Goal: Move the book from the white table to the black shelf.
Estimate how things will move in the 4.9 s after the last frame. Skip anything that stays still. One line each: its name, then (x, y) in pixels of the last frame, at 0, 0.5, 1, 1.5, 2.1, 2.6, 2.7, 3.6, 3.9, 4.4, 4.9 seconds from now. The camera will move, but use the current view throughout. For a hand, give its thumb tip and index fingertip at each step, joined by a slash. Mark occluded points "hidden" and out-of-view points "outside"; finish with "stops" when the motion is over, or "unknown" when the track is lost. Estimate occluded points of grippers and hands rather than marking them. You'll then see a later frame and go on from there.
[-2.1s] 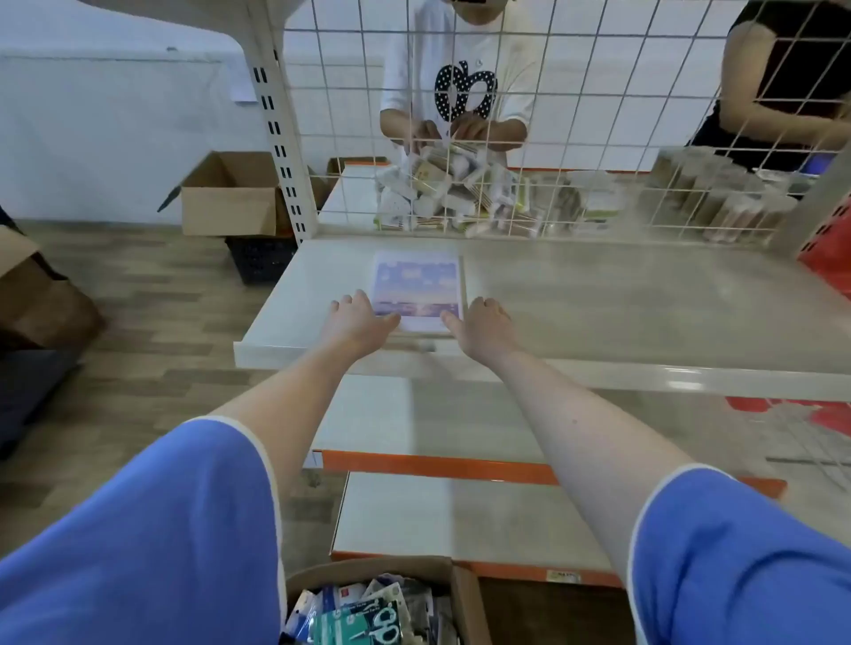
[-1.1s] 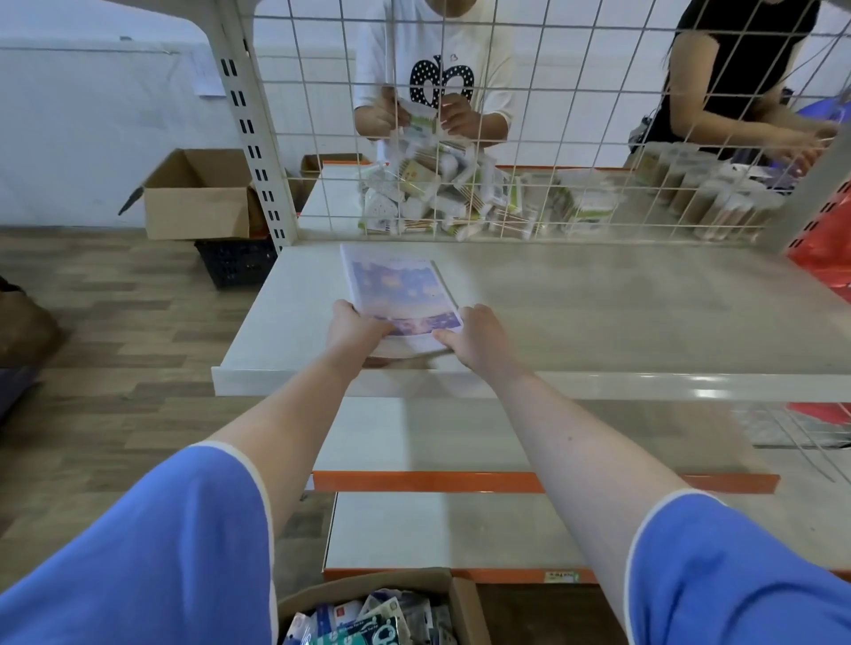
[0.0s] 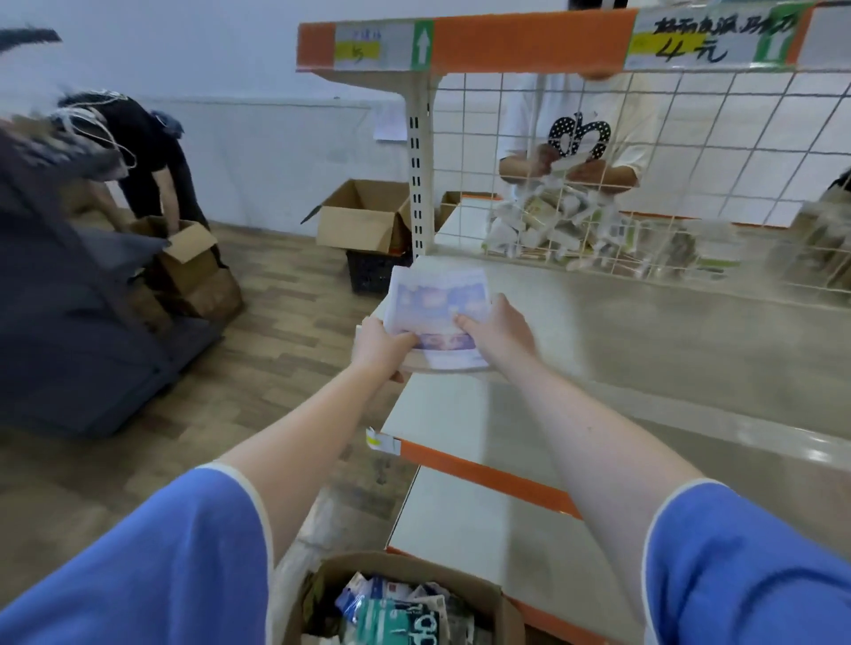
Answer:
pastel purple sky-cover book: (439, 315) (239, 364) outside outside outside outside outside outside outside outside outside
left hand: (415, 333)/(394, 331) (220, 386)/(179, 403) outside outside outside outside outside outside outside outside outside
right hand: (458, 311)/(486, 308) (261, 351)/(297, 334) outside outside outside outside outside outside outside outside outside

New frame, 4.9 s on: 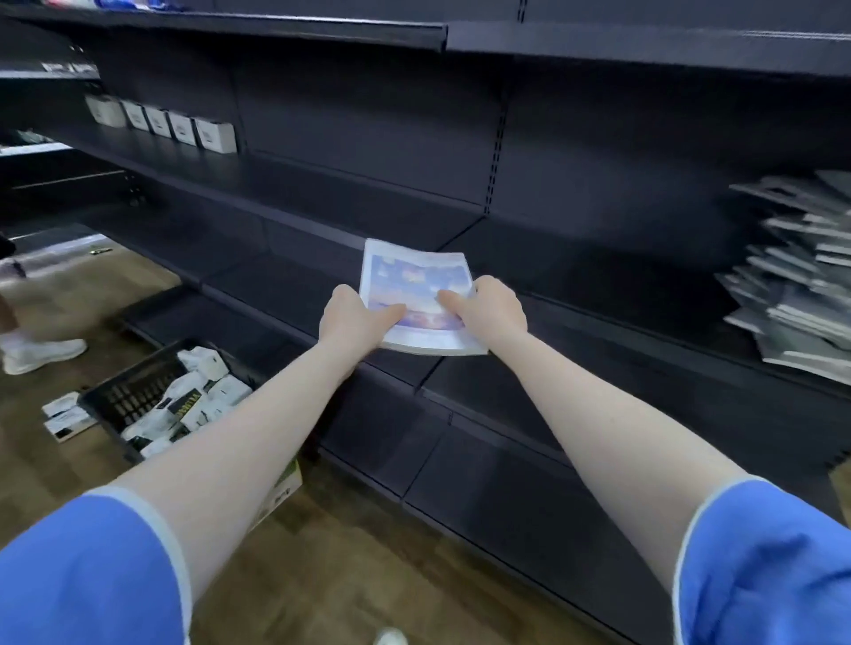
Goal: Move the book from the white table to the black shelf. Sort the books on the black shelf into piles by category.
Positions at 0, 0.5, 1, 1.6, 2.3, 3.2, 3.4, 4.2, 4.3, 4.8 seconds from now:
pastel purple sky-cover book: (419, 295) (469, 218) (505, 233) (495, 244) (503, 241) stops
left hand: (400, 306)/(366, 311) (452, 215)/(426, 216) (488, 224)/(468, 229) (477, 234)/(458, 236) (488, 231)/(473, 225) (496, 226)/(485, 208) (508, 222)/(495, 198) (510, 218)/(493, 193) (508, 220)/(489, 198) (560, 202)/(541, 181)
right hand: (447, 295)/(471, 306) (484, 210)/(499, 223) (516, 227)/(534, 239) (507, 232)/(519, 246) (518, 230)/(536, 239) (532, 234)/(552, 228) (555, 236)/(580, 225) (625, 230)/(660, 217) (631, 232)/(668, 220) (742, 213)/(791, 209)

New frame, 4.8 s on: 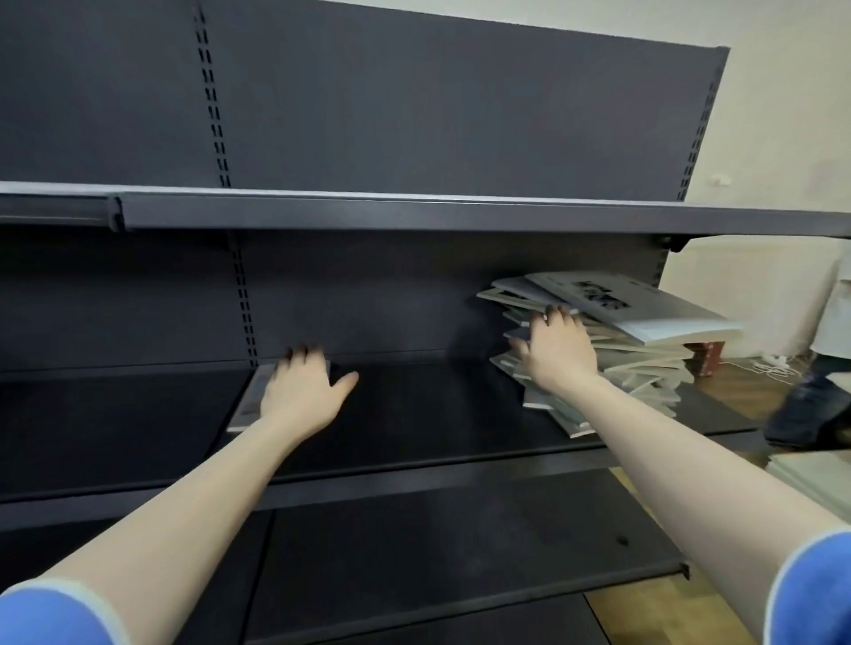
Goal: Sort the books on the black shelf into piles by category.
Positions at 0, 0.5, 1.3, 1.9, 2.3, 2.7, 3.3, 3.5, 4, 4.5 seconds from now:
large white book with photo collage: (628, 305) (628, 305) (598, 311) (599, 305) (511, 312) (408, 363) (398, 412) (400, 410) (396, 404) (394, 400)
left hand: (354, 369)/(320, 345) (543, 312)/(502, 292) (619, 300)/(584, 314) (606, 304)/(578, 311) (500, 313)/(466, 327) (382, 362)/(351, 365) (374, 415)/(350, 419) (373, 413)/(347, 419) (380, 407)/(344, 403) (368, 400)/(344, 399)
right hand: (513, 335)/(539, 321) (613, 286)/(623, 300) (661, 298)/(683, 308) (647, 298)/(668, 304) (555, 300)/(591, 306) (436, 351)/(465, 355) (424, 396)/(451, 401) (425, 398)/(453, 406) (425, 392)/(454, 391) (426, 386)/(450, 387)

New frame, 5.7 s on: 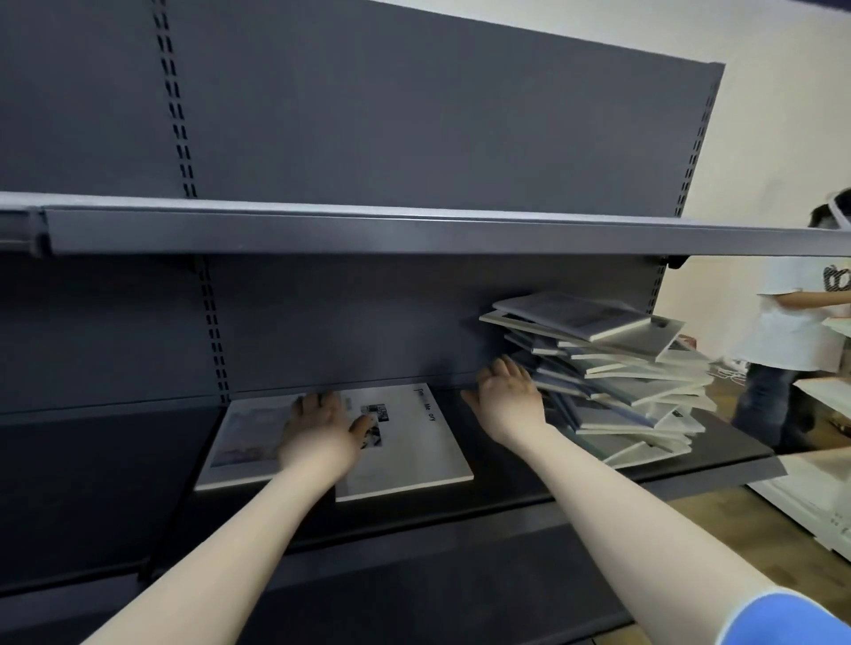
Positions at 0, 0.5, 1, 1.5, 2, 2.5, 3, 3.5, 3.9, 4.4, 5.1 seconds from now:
purple cloud-cover book: (572, 314) (572, 314) (572, 314) (527, 317) (514, 321) (482, 318) (422, 327) (317, 378) (285, 424) (276, 446) (273, 440)
left hand: (366, 406)/(329, 386) (460, 346)/(417, 334) (590, 315)/(535, 323) (593, 312)/(535, 323) (555, 326)/(536, 330) (511, 326)/(528, 330) (421, 337)/(428, 339) (288, 384)/(284, 381) (245, 435)/(245, 441) (236, 458)/(213, 476) (231, 446)/(206, 457)
right hand: (463, 385)/(481, 366) (566, 329)/(583, 317) (631, 304)/(637, 305) (622, 305)/(630, 308) (600, 311)/(608, 312) (573, 310)/(574, 313) (469, 322)/(480, 336) (342, 374)/(363, 379) (304, 417)/(327, 414) (294, 432)/(320, 430) (299, 425)/(321, 420)

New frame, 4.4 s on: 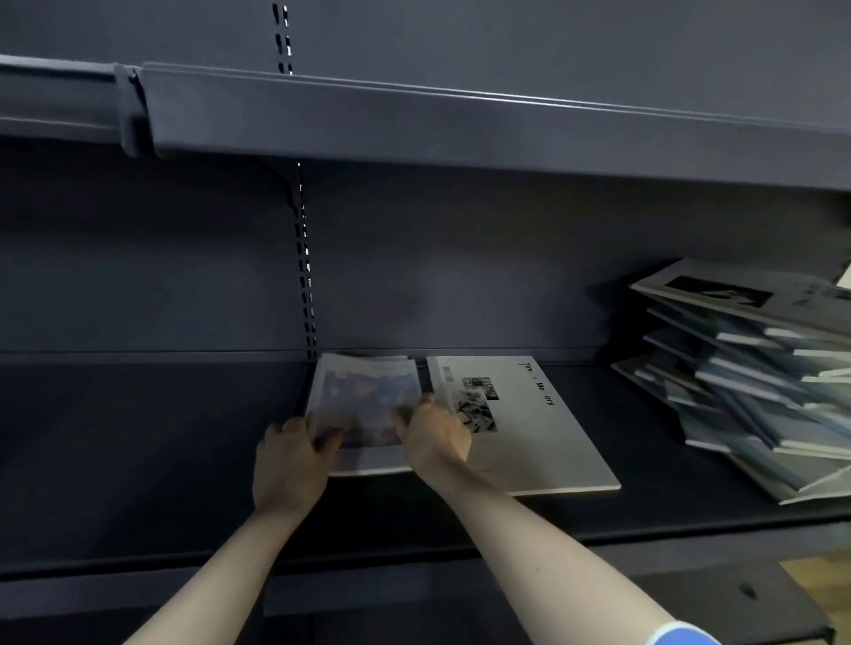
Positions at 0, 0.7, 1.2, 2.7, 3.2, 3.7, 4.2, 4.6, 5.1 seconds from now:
large white "Time Memory" book: (758, 299) (758, 299) (758, 299) (758, 299) (773, 307) (789, 315) (742, 313) (607, 327) (534, 404)
left hand: (336, 430)/(310, 446) (327, 413)/(298, 421) (316, 415)/(303, 423) (740, 306)/(673, 306) (760, 303)/(690, 323) (790, 317)/(743, 325) (679, 308)/(647, 298) (532, 322)/(513, 314) (469, 389)/(453, 384)
right hand: (399, 405)/(423, 404) (398, 395)/(419, 390) (414, 392)/(421, 394) (817, 282)/(811, 287) (838, 282)/(839, 287) (835, 295)/outside (818, 281)/(840, 270) (672, 298)/(700, 294) (588, 386)/(619, 383)

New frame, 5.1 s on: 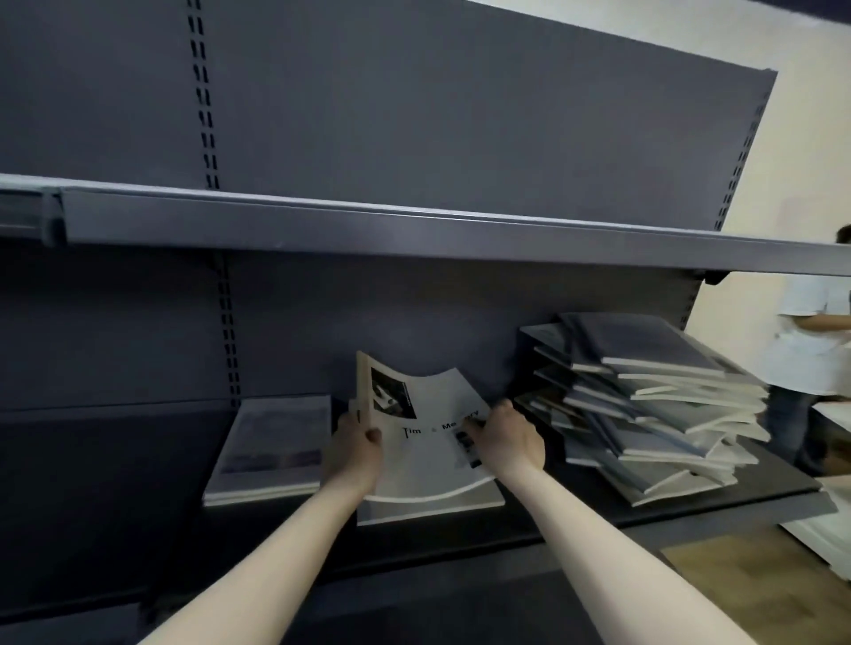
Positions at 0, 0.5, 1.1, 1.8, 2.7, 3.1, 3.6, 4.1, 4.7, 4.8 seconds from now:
large white "Time Memory" book: (423, 432) (414, 456) (417, 447) (415, 443) (458, 438) stops
dark blue cover book: (642, 340) (642, 340) (642, 340) (642, 340) (642, 340) (642, 340) (633, 340) (630, 340) (592, 329) (573, 331)
left hand: (370, 423)/(360, 420) (371, 457)/(357, 461) (375, 502)/(365, 479) (367, 460)/(363, 481) (445, 389)/(422, 373) (541, 332)/(514, 329) (626, 337)/(581, 346) (632, 353)/(602, 345) (585, 338)/(565, 341) (561, 337)/(545, 339)
right hand: (470, 414)/(498, 410) (463, 442)/(485, 445) (459, 439)/(482, 446) (473, 446)/(472, 451) (499, 387)/(504, 378) (597, 330)/(597, 321) (663, 336)/(690, 343) (647, 342)/(677, 357) (618, 320)/(633, 331) (599, 321)/(614, 333)

